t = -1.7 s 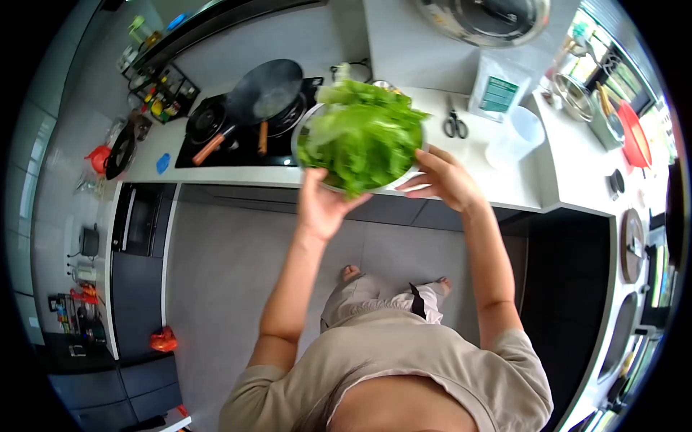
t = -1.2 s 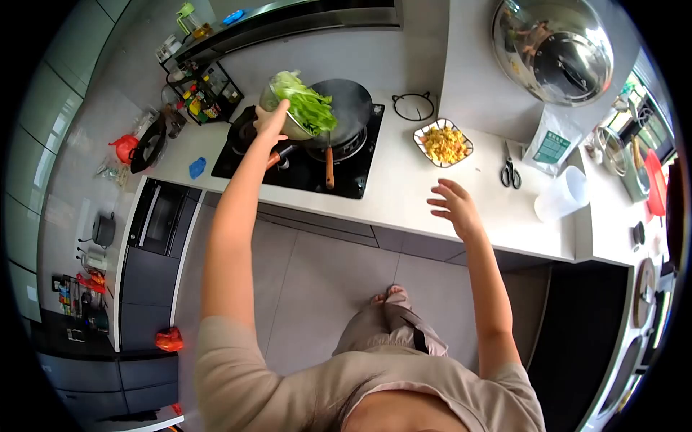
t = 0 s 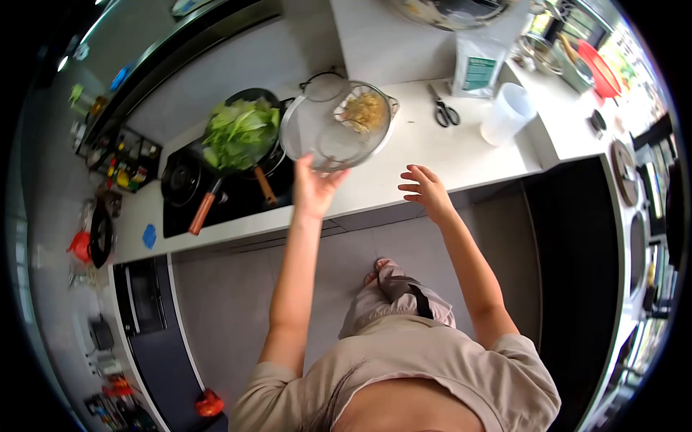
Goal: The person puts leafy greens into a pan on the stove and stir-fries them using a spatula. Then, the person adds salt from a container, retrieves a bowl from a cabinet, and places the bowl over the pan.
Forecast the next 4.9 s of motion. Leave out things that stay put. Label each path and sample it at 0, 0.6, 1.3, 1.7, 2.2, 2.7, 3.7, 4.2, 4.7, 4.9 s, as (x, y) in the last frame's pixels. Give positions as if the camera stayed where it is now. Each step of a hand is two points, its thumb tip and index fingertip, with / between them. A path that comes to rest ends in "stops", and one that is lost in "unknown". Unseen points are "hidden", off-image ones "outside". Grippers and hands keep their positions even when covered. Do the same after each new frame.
metal mesh strainer bowl: (336, 126) (428, 135) stops
metal spatula with wooden handle: (261, 178) (261, 178) (248, 170) (227, 174) (228, 166) (241, 161) (235, 156) (235, 152) (236, 161) (235, 167)
left hand: (309, 153)/(322, 148) (413, 157)/(412, 159) (238, 263)/(242, 260) (200, 253)/(205, 248) (185, 236)/(191, 229) (185, 229)/(191, 221) (185, 229)/(191, 222) (189, 224)/(194, 219) stops
right hand: (414, 169)/(408, 168) (440, 185)/(440, 180) (264, 193)/(259, 167) (245, 180)/(246, 181) (247, 179)/(246, 171) (261, 167)/(248, 158) (258, 152)/(252, 149) (262, 166)/(261, 159) (252, 166)/(247, 160) (258, 169)/(249, 164)

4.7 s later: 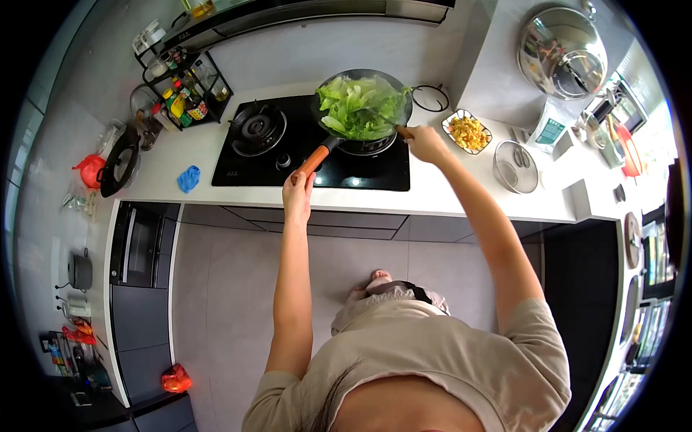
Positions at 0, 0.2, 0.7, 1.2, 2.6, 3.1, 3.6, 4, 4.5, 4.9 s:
metal spatula with wooden handle: (397, 129) (396, 133) (398, 122) (438, 119) (406, 121) (404, 129) (427, 124) (400, 136) (395, 137) (401, 131)
right hand: (412, 139)/(401, 132) (420, 145)/(405, 137) (421, 134)/(407, 129) (466, 128)/(458, 125) (426, 137)/(408, 124) (429, 142)/(417, 135) (458, 134)/(453, 132) (422, 154)/(410, 141) (416, 152)/(401, 137) (419, 145)/(405, 132)

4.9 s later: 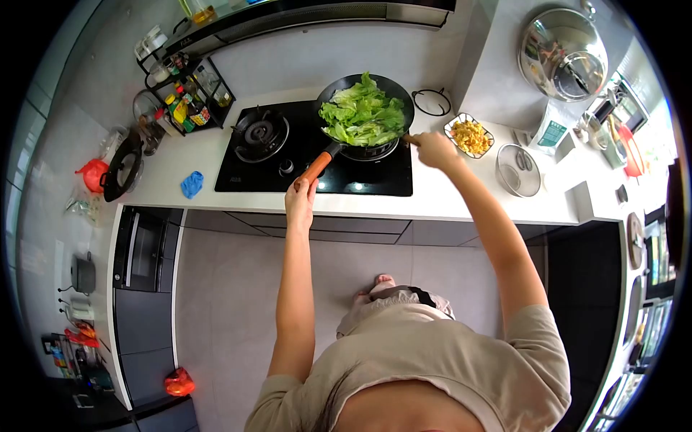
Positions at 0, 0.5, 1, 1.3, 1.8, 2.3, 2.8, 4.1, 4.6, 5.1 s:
metal spatula with wooden handle: (403, 137) (432, 124) (404, 137) (391, 128) (384, 132) (409, 127) (411, 143) (405, 136) (439, 127) (402, 134)
right hand: (421, 151)/(407, 138) (463, 134)/(454, 131) (423, 158)/(418, 149) (402, 144)/(394, 131) (406, 149)/(392, 138) (430, 141)/(416, 129) (439, 160)/(427, 150) (431, 153)/(414, 143) (468, 135)/(456, 130) (420, 151)/(415, 141)

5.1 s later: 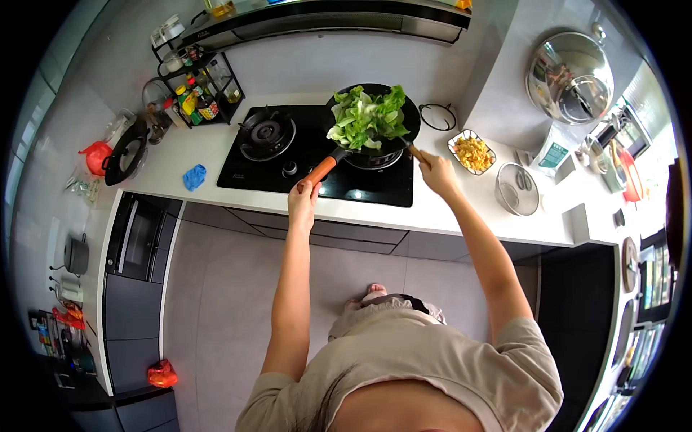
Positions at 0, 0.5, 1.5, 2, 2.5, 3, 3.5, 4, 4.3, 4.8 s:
metal spatula with wooden handle: (408, 145) (406, 147) (434, 154) (404, 142) (408, 146) (410, 139) (432, 148) (402, 145) (394, 145) (397, 141)
right hand: (423, 163)/(419, 153) (423, 161)/(413, 152) (463, 171)/(458, 165) (419, 163)/(416, 151) (423, 159)/(412, 147) (426, 152)/(420, 145) (464, 162)/(458, 158) (413, 163)/(411, 152) (401, 157)/(395, 146) (414, 155)/(403, 144)

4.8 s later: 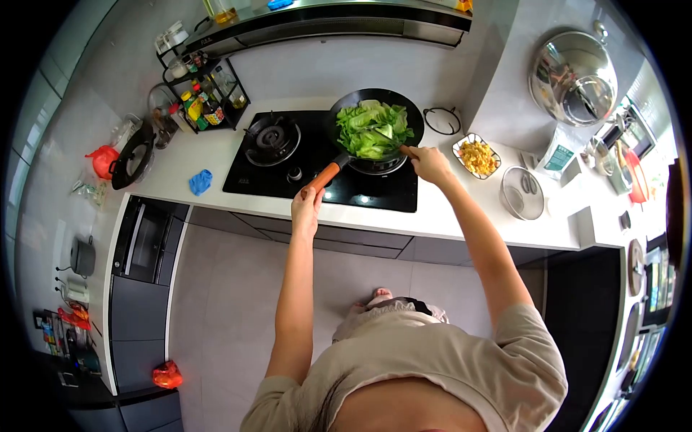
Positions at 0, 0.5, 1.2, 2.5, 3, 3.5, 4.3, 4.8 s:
metal spatula with wooden handle: (400, 147) (404, 150) (402, 149) (401, 165) (391, 162) (383, 157) stops
left hand: (312, 186)/(315, 185) (312, 186)/(315, 185) (311, 186)/(315, 185) (312, 187)/(315, 185) (267, 209)/(273, 207) (210, 139)/(216, 140) (163, 31)/(165, 35) (166, 26)/(169, 31)
right hand: (417, 160)/(406, 149) (425, 168)/(415, 157) (414, 167)/(412, 156) (422, 180)/(416, 176) (402, 178)/(403, 169) (389, 158)/(401, 140) (246, 83)/(250, 71) (244, 94)/(247, 82)

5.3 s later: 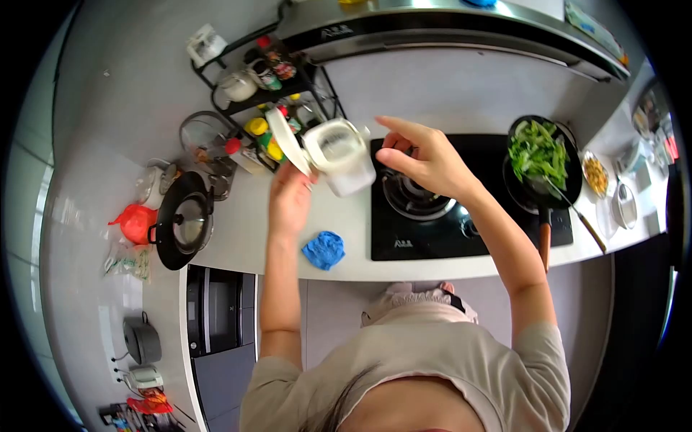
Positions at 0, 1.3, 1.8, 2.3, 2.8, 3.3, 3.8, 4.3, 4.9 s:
salt container with white flip lid: (338, 157) (529, 215) (506, 207) (460, 192) (233, 60) (225, 27) (229, 32) (276, 14) (276, 14)
small white spoon: hidden (568, 202) (561, 184) (467, 180) hidden hidden hidden hidden hidden
left hand: (297, 167)/(305, 159) (507, 216)/(509, 213) (477, 217)/(479, 209) (428, 196)/(427, 202) (198, 71)/(204, 73) (206, 23)/(212, 23) (203, 35)/(207, 36) (514, 234)/(508, 233) (551, 239)/(552, 245)
right hand: (384, 158)/(380, 124) (581, 208)/(578, 212) (563, 193)/(564, 198) (488, 171)/(489, 155) (389, 96)/(386, 87) (452, 132)/(450, 133) (567, 215)/(572, 201) (589, 242)/(589, 236) (591, 238)/(588, 220)

